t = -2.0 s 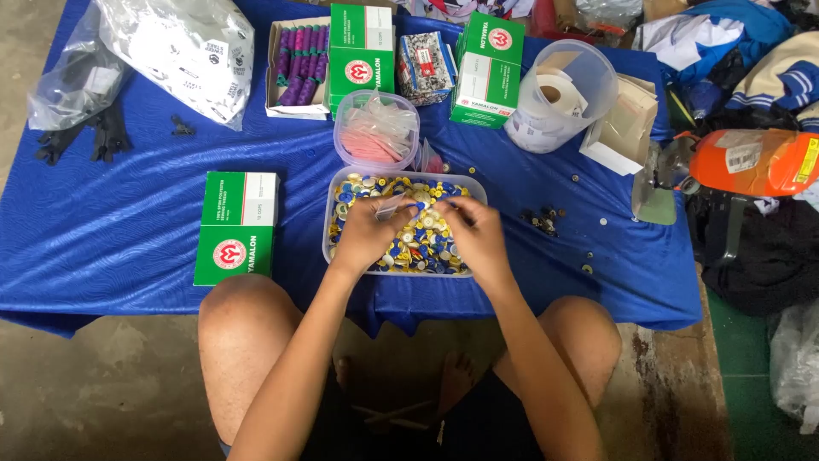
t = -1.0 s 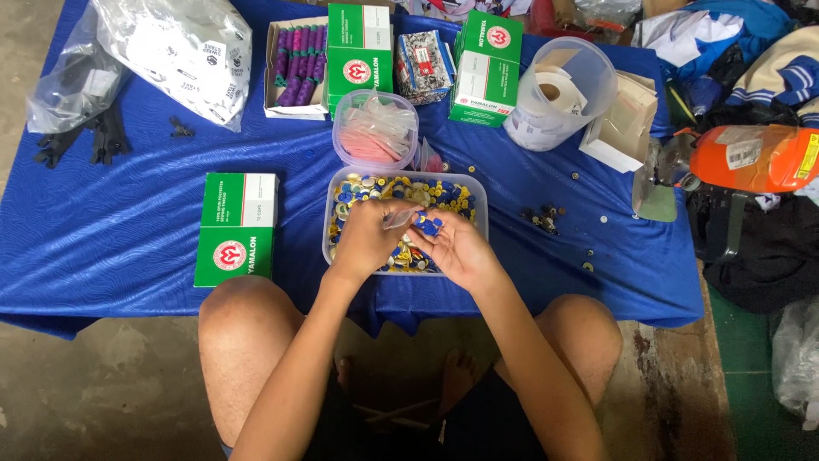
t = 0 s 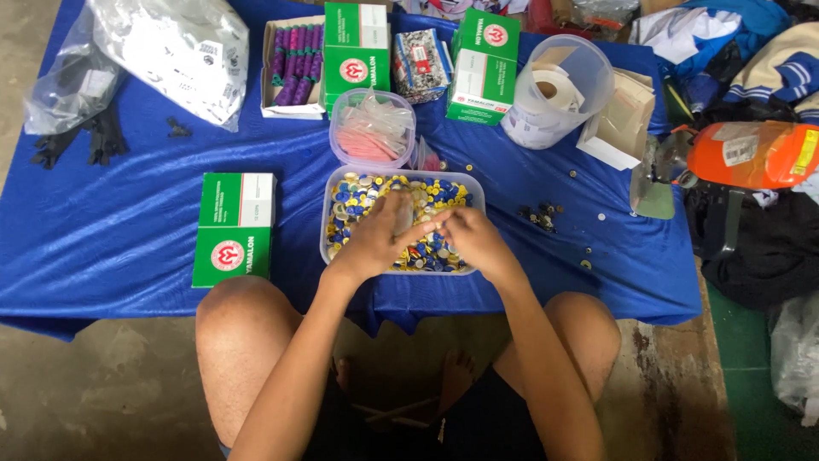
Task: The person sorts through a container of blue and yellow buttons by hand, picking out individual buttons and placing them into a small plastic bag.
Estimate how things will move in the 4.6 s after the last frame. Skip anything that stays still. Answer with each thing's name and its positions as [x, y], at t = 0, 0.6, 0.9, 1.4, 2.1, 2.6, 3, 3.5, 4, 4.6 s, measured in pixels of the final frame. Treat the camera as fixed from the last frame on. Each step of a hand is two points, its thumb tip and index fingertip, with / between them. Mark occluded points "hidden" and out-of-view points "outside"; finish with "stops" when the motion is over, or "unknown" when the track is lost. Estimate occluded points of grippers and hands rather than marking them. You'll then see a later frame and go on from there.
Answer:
small clear plastic bag: [403, 215] [415, 234] [411, 225] [409, 232] [416, 226] [417, 222] [375, 183] [352, 183] [381, 200] [395, 208]
bunch of blue buttons: [438, 218] [452, 207] [448, 211] [444, 211] [437, 218] [434, 216] hidden hidden hidden hidden
left hand: [438, 220]/[410, 204] [440, 256]/[421, 221] [442, 246]/[418, 229] [434, 259]/[423, 227] [435, 249]/[427, 217] [440, 238]/[427, 208] [407, 179]/[388, 161] [385, 169]/[372, 165] [391, 198]/[396, 193] [409, 210]/[415, 201]
right hand: [447, 219]/[434, 224] [454, 219]/[437, 193] [448, 217]/[432, 198] [445, 218]/[430, 200] [434, 225]/[422, 209] [442, 220]/[422, 206] [442, 212]/[434, 200] [423, 250]/[418, 241] [429, 201]/[438, 183] [421, 218]/[420, 206]

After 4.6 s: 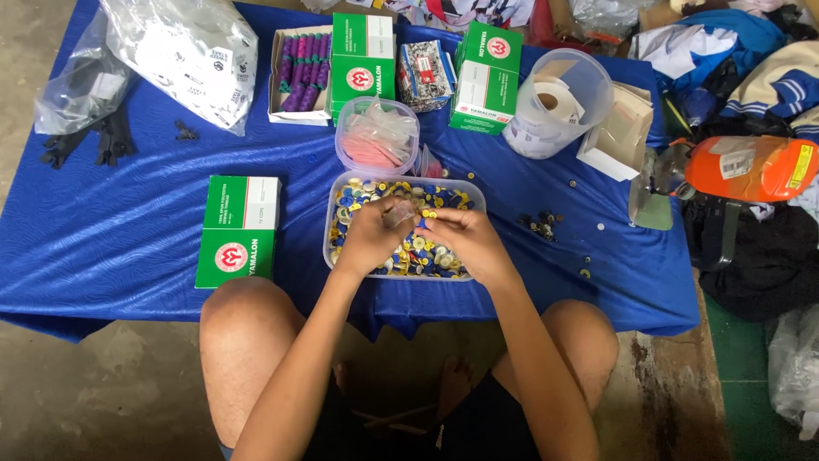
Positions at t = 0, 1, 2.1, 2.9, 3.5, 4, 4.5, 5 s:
small clear plastic bag: [398, 213] [400, 215] [396, 213] [403, 241] [401, 237] [403, 224] [421, 230] [423, 231]
bunch of blue buttons: [421, 223] [428, 218] [424, 217] [418, 223] [414, 212] [438, 231] [459, 220] [445, 221]
left hand: [412, 215]/[418, 207] [421, 216]/[415, 202] [421, 215]/[419, 204] [415, 207]/[424, 210] [402, 196]/[417, 195] [421, 212]/[439, 201] [441, 241]/[424, 233] [451, 253]/[433, 223]
right hand: [424, 223]/[423, 211] [430, 217]/[425, 205] [440, 220]/[436, 199] [442, 221]/[438, 202] [450, 216]/[445, 195] [439, 210]/[433, 212] [467, 224]/[438, 206] [452, 227]/[431, 212]

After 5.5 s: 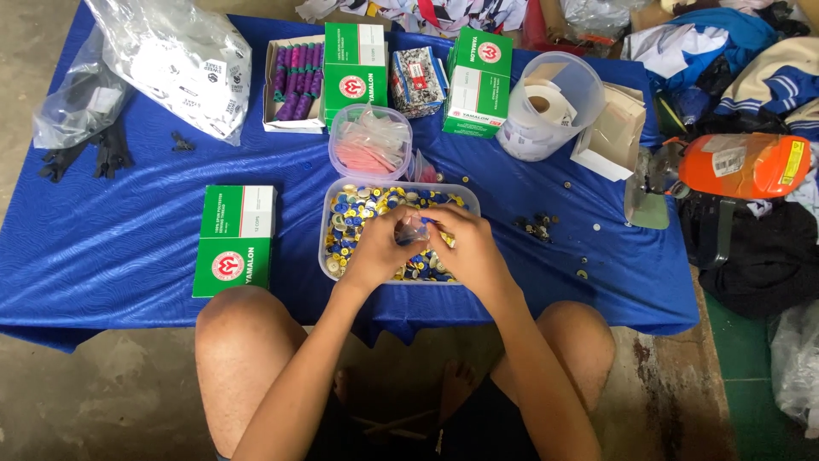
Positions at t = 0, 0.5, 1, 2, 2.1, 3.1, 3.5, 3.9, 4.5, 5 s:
small clear plastic bag: [411, 229] [379, 201] [366, 214] [396, 213] [395, 217] [396, 228] [394, 227] [389, 220] stops
left hand: [429, 247]/[424, 223] [401, 192]/[395, 185] [387, 219]/[379, 216] [403, 215]/[409, 199] [401, 220]/[412, 207] [406, 234]/[414, 226] [409, 230]/[419, 224] [411, 224]/[415, 212] [414, 218]/[421, 206] [409, 231]/[416, 221]
right hand: [433, 223]/[419, 211] [431, 233]/[423, 228] [413, 260]/[411, 247] [426, 213]/[415, 200] [427, 218]/[413, 203] [424, 243]/[420, 235] [428, 232]/[418, 222] [418, 224]/[413, 214] [423, 212]/[415, 207] [436, 235]/[433, 224]

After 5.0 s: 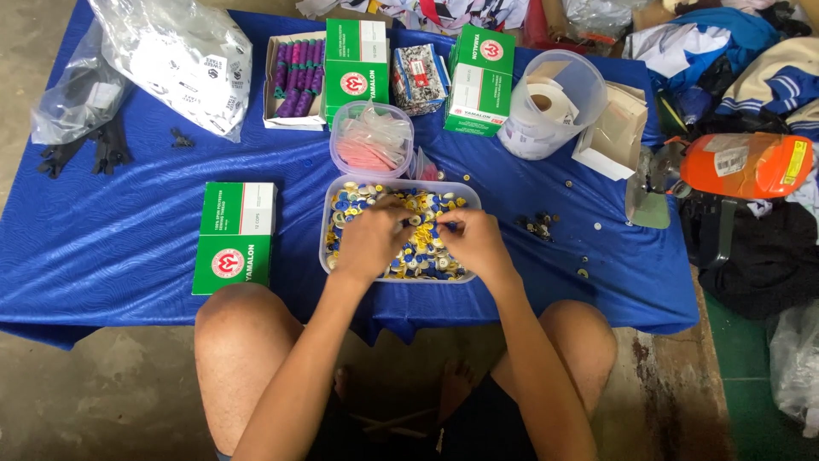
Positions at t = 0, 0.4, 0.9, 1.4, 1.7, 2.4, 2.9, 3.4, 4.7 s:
small clear plastic bag: [390, 220] [393, 220] [396, 221] [389, 218] [390, 219] [386, 221] [386, 219] [410, 226] [409, 224]
left hand: [410, 229]/[418, 219] [411, 233]/[419, 222] [417, 220]/[424, 210] [419, 215]/[424, 205] [417, 218]/[425, 206] [418, 223]/[425, 213] [413, 219]/[421, 210] [429, 247]/[425, 185] [429, 239]/[419, 182]
right hand: [437, 233]/[434, 222] [430, 235]/[432, 219] [423, 222]/[425, 211] [430, 217]/[421, 204] [428, 224]/[420, 205] [424, 219]/[416, 207] [419, 223]/[412, 210] [425, 227]/[418, 210] [423, 220]/[416, 207]

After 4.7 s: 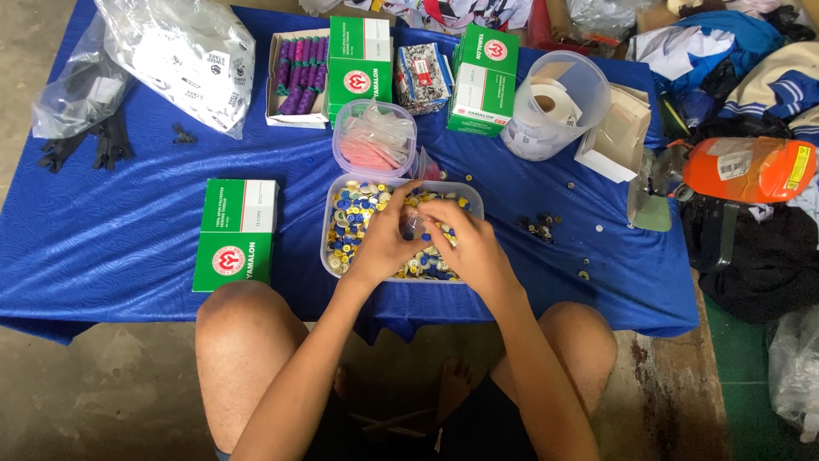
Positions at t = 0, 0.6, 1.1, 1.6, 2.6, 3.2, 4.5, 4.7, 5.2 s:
small clear plastic bag: [412, 224] [413, 226] [396, 227] [402, 233] hidden [396, 218] hidden hidden hidden
left hand: [431, 240]/[422, 182] [436, 240]/[427, 182] [420, 230]/[413, 229] [405, 233]/[413, 231] [417, 232]/[419, 224] [422, 215]/[423, 207] [407, 227]/[409, 221] [401, 219]/[404, 214] [401, 228]/[407, 222]
right hand: [426, 221]/[419, 208] [427, 223]/[415, 208] [446, 258]/[443, 251] [445, 232]/[444, 225] [433, 218]/[429, 213] [428, 216]/[425, 202] [432, 219]/[428, 211] stops

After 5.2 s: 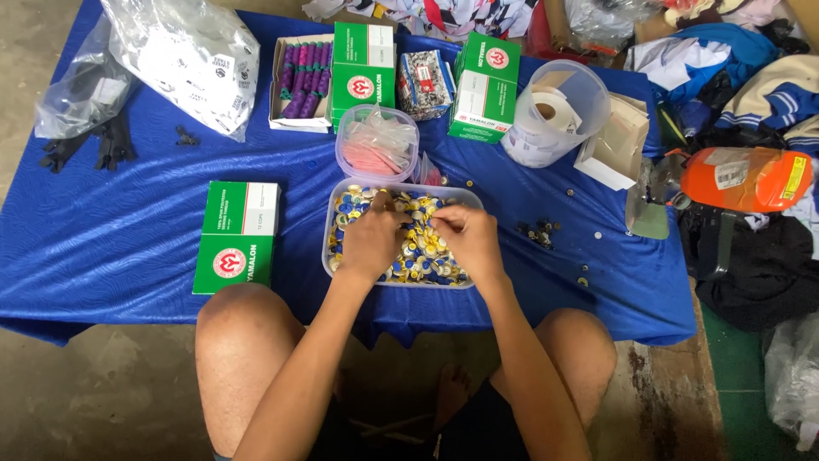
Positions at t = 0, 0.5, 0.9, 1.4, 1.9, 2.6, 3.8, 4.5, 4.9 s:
small clear plastic bag: hidden [398, 220] [388, 216] [392, 219] [406, 228] [415, 233] [415, 225] [404, 237] [402, 220]
bunch of blue buttons: hidden [419, 219] [417, 213] [420, 217] [436, 205] [414, 236] hidden hidden hidden
left hand: [402, 233]/[408, 227] [412, 222]/[416, 216] [414, 216]/[415, 202] [409, 218]/[410, 201] [416, 234]/[417, 193] [425, 242]/[429, 191] [436, 243]/[429, 193] [408, 243]/[408, 239] [412, 229]/[417, 228]
right hand: [434, 223]/[430, 215] [430, 217]/[420, 208] [424, 219]/[421, 207] [419, 223]/[421, 210] [439, 213]/[438, 201] [429, 235]/[409, 215] [420, 226]/[420, 232] [423, 249]/[419, 244] [422, 237]/[417, 229]

